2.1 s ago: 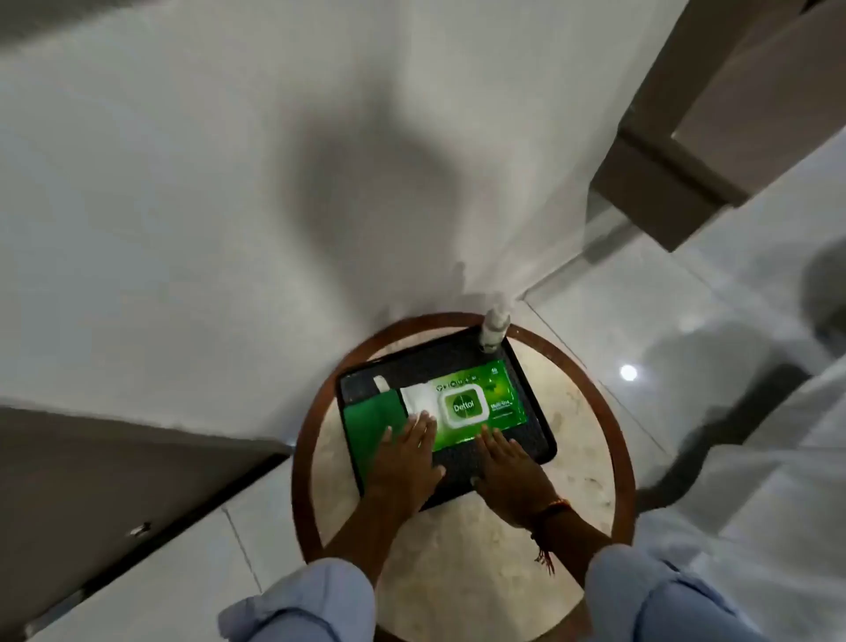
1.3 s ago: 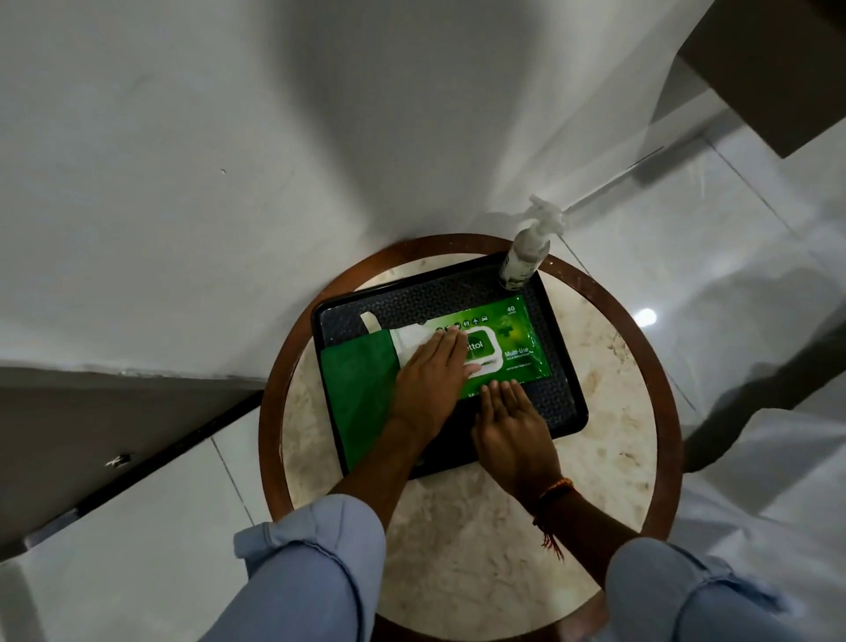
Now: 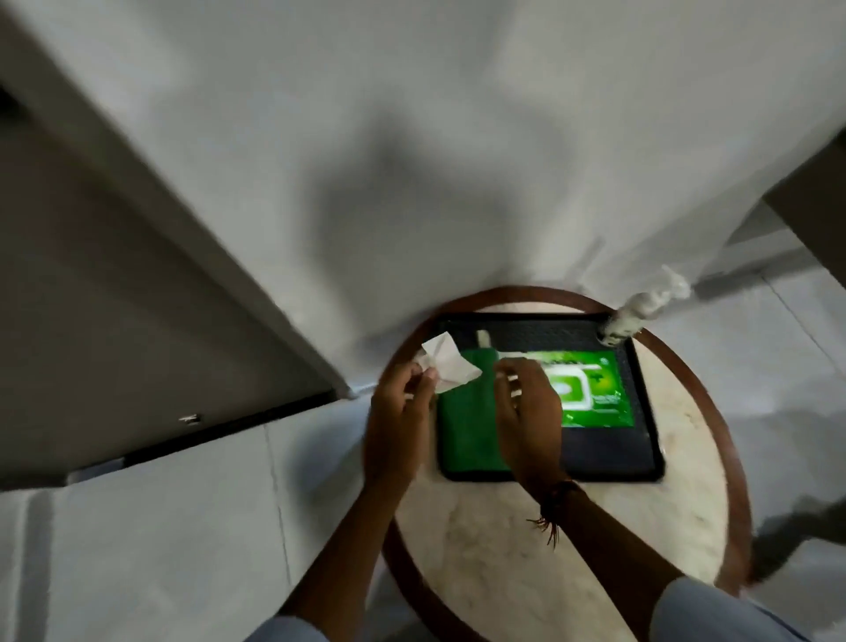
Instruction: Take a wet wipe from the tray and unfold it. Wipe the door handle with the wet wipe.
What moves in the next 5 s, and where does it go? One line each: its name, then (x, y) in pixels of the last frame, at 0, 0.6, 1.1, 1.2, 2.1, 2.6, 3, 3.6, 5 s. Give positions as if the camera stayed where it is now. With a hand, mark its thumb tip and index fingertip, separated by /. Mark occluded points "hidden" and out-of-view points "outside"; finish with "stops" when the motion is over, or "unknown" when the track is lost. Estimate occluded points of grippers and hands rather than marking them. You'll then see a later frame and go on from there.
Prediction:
white wet wipe: (448, 363) outside outside outside outside (48, 371) (59, 372) (2, 364) outside
left hand: (432, 371)/(436, 378) outside outside outside (6, 338)/(26, 336) (16, 343)/(42, 340) (27, 344)/(49, 347) outside outside
right hand: (503, 374)/(494, 369) outside outside outside/(7, 346) outside (48, 315)/(29, 327) (51, 316)/(53, 319) (30, 323)/(0, 327) outside

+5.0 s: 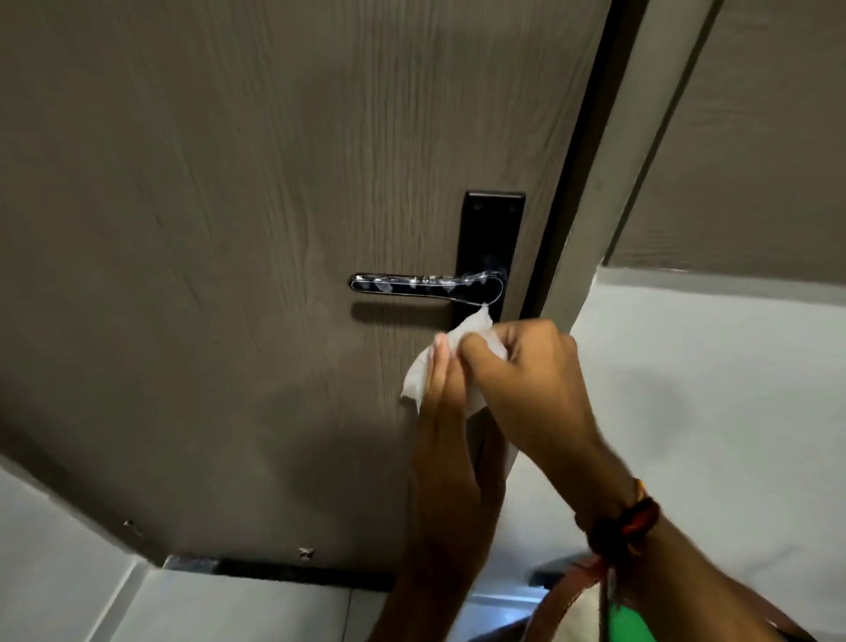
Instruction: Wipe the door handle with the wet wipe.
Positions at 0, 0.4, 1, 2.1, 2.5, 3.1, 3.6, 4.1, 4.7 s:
white wet wipe: (453, 361) (370, 342) (427, 289) (368, 316) (358, 312) (452, 299) (355, 291) (435, 290) (628, 520)
left hand: (509, 412)/(461, 352) (346, 345)/(375, 349) (497, 321)/(480, 261) (486, 308)/(381, 272) (457, 295)/(348, 280) (553, 330)/(508, 264) (419, 312)/(397, 263) (470, 316)/(496, 270) (610, 499)/(624, 480)
right hand: (468, 334)/(470, 384) (584, 240)/(611, 163) (566, 253)/(617, 163) unknown

